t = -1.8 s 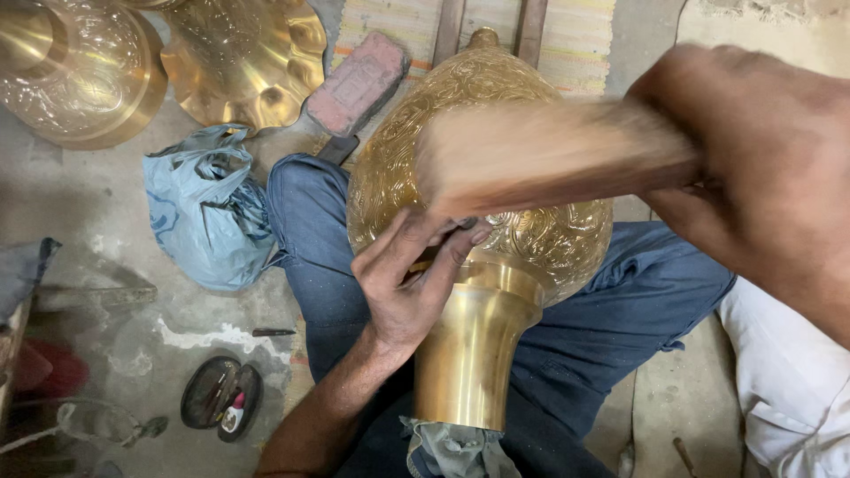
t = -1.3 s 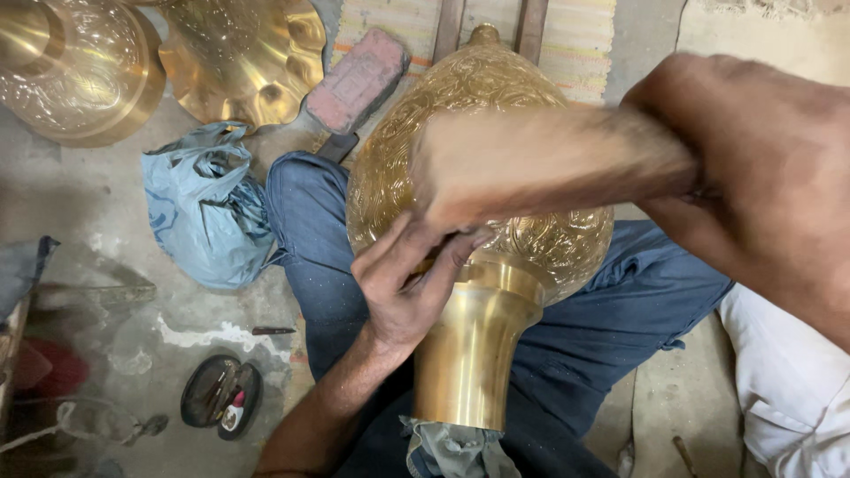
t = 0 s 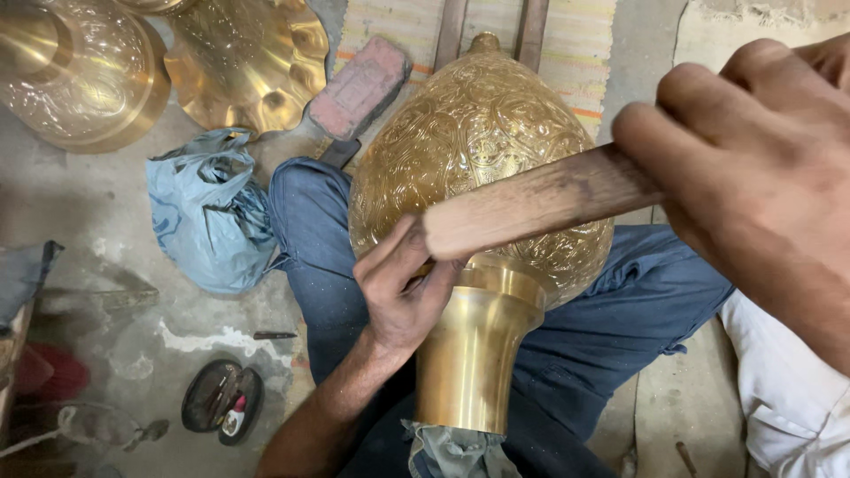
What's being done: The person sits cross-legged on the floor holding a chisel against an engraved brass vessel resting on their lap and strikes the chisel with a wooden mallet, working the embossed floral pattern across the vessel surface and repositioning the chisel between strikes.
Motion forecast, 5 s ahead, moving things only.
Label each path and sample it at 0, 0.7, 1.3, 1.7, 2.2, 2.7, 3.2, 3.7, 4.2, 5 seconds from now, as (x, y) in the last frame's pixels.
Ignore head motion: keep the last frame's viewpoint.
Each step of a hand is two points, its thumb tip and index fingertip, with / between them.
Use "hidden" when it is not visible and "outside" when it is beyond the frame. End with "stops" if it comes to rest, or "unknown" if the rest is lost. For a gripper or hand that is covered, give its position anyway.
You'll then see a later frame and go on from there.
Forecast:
wooden mallet stick: (604, 182) (618, 178) (618, 167) (607, 179) (610, 182) (613, 201) (624, 222) (647, 116) (636, 142) (618, 186)
small metal chisel: hidden hidden hidden hidden hidden hidden hidden (307, 156) (347, 180) (348, 106)
engraved teardrop brass vessel: (478, 223) (478, 223) (478, 223) (478, 223) (478, 223) (478, 223) (478, 223) (478, 223) (479, 220) (467, 209)
left hand: (464, 246)/(454, 217) (467, 239)/(449, 210) (465, 245)/(454, 217) (456, 242)/(451, 220) (446, 249)/(450, 227) (441, 253)/(444, 239) (440, 249)/(451, 246) (319, 163)/(309, 148) (351, 177)/(361, 163) (348, 114)/(363, 118)
right hand: (668, 192)/(640, 132) (682, 184)/(651, 129) (665, 190)/(643, 128) (686, 192)/(646, 134) (665, 203)/(638, 143) (651, 202)/(638, 145) (643, 228)/(633, 166) (614, 140)/(641, 128) (599, 142)/(595, 127) (564, 182)/(520, 176)

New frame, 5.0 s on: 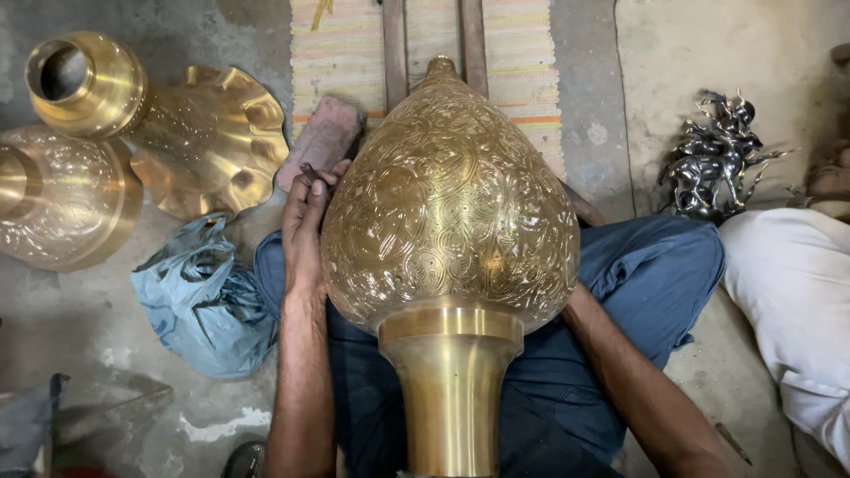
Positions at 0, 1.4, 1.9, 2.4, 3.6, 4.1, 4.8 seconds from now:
wooden mallet stick: (584, 210) (584, 210) (584, 210) (584, 210) (554, 177) (602, 93) (613, 139)
small metal chisel: (313, 174) (306, 271) (327, 312) (351, 311) (425, 250) (463, 242) (457, 237)
left hand: (315, 181)/(331, 181) (327, 279)/(318, 269) (346, 315)/(340, 302) (368, 313)/(363, 296) (444, 261)/(419, 234) (474, 256)/(449, 223) (476, 255)/(450, 230)
right hand: (541, 194)/(499, 192) outside unknown

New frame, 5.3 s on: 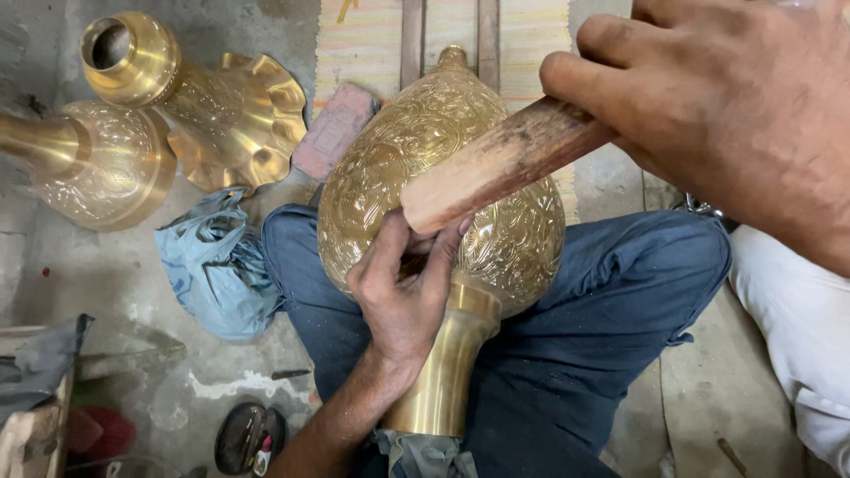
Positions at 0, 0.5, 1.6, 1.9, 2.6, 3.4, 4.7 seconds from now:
wooden mallet stick: (564, 129) (570, 105) (581, 129) (583, 126) (576, 126) (577, 145) (576, 150)
small metal chisel: (425, 236) (439, 210) (435, 226) (433, 229) hidden hidden hidden
left hand: (458, 227)/(431, 209) (456, 225)/(431, 203) (453, 227)/(430, 204) (455, 230)/(432, 220) (456, 231)/(430, 212) (450, 234)/(430, 218) (448, 243)/(427, 224)
right hand: (588, 123)/(580, 76) (585, 124)/(576, 72) (593, 125)/(590, 87) (603, 122)/(598, 89) (599, 134)/(600, 95) (609, 152)/(600, 104) (621, 172)/(607, 123)

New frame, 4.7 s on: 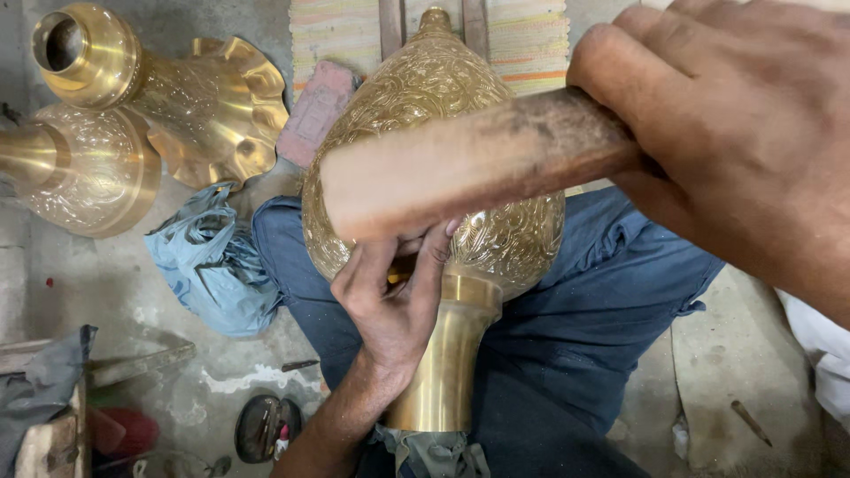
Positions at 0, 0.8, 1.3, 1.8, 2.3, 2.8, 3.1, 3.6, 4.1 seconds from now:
wooden mallet stick: (564, 137) (562, 163) (571, 159) (570, 171) (569, 175) (572, 170) (565, 184) (596, 200) (584, 174)
left hand: (441, 231)/(418, 214) (442, 238)/(421, 226) (441, 242)/(415, 230) (439, 248)/(413, 229) (442, 252)/(418, 232) (445, 253)/(421, 235) (444, 266)/(418, 243) (454, 270)/(427, 236) (450, 261)/(419, 238)
right hand: (620, 145)/(603, 93) (628, 160)/(608, 105) (616, 166)/(601, 104) (615, 188)/(597, 118) (636, 171)/(602, 113) (626, 168)/(605, 126) (614, 167)/(596, 124) (639, 191)/(589, 131) (641, 165)/(604, 106)

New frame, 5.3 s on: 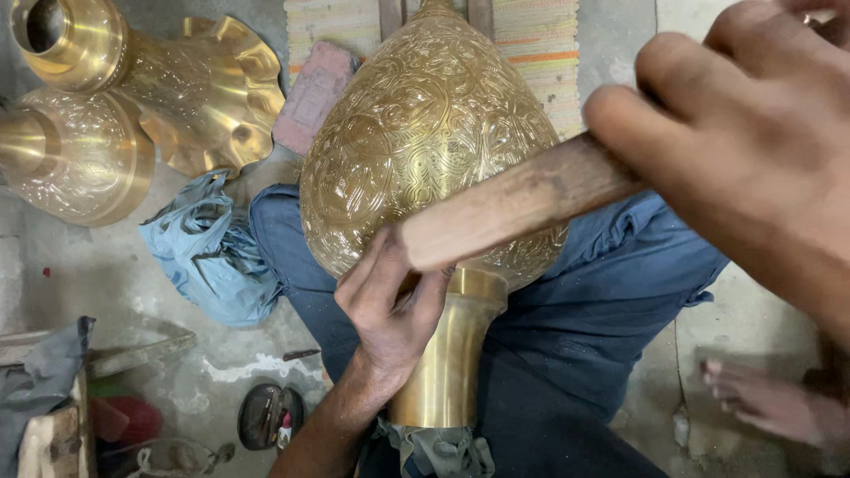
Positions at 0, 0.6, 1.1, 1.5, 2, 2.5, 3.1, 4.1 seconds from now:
wooden mallet stick: (584, 174) (605, 156) (587, 179) (598, 159) (609, 167) (613, 175) (637, 180) (615, 198)
left hand: (446, 254)/(429, 234) (446, 249)/(424, 233) (447, 258)/(424, 237) (457, 254)/(436, 231) (461, 242)/(444, 222) (462, 242)/(446, 218) (452, 245)/(447, 219) (448, 250)/(445, 230)
right hand: (635, 162)/(596, 93) (672, 158)/(634, 114) (629, 166)/(608, 116) (639, 179)/(623, 116) (629, 175)/(620, 114) (654, 174)/(647, 135) (641, 173)/(646, 142) (624, 172)/(635, 150)

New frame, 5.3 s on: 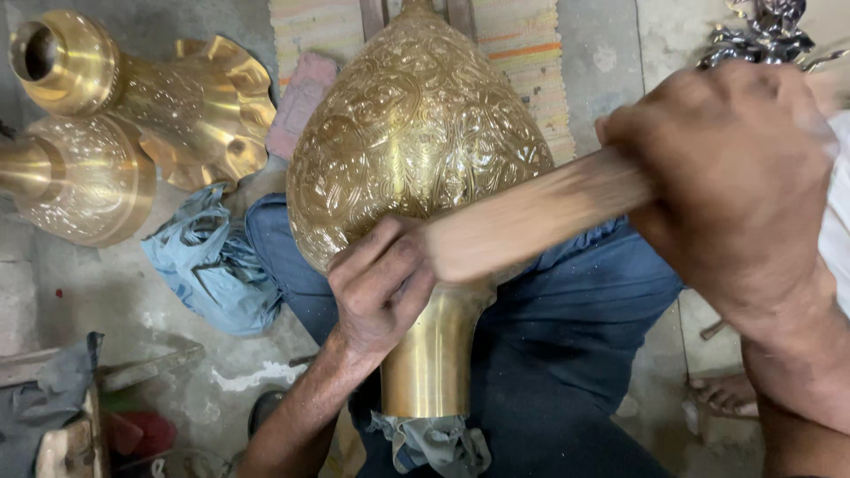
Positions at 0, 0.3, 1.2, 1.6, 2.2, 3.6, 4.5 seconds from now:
wooden mallet stick: (611, 183) (611, 172) (593, 180) (620, 181) (593, 184) (617, 197) (612, 198)
small metal chisel: hidden hidden hidden hidden hidden (463, 239) (476, 228)
left hand: (437, 251)/(430, 241) (440, 250)/(434, 234) (438, 254)/(436, 235) (446, 253)/(449, 224) (446, 259)/(447, 231) (447, 257)/(448, 233) (460, 257)/(478, 215)
right hand: (614, 163)/(615, 128) (618, 144)/(632, 122) (599, 167)/(611, 138) (590, 167)/(607, 135) (597, 146)/(612, 125) (586, 156)/(609, 140) (613, 206)/(621, 174)

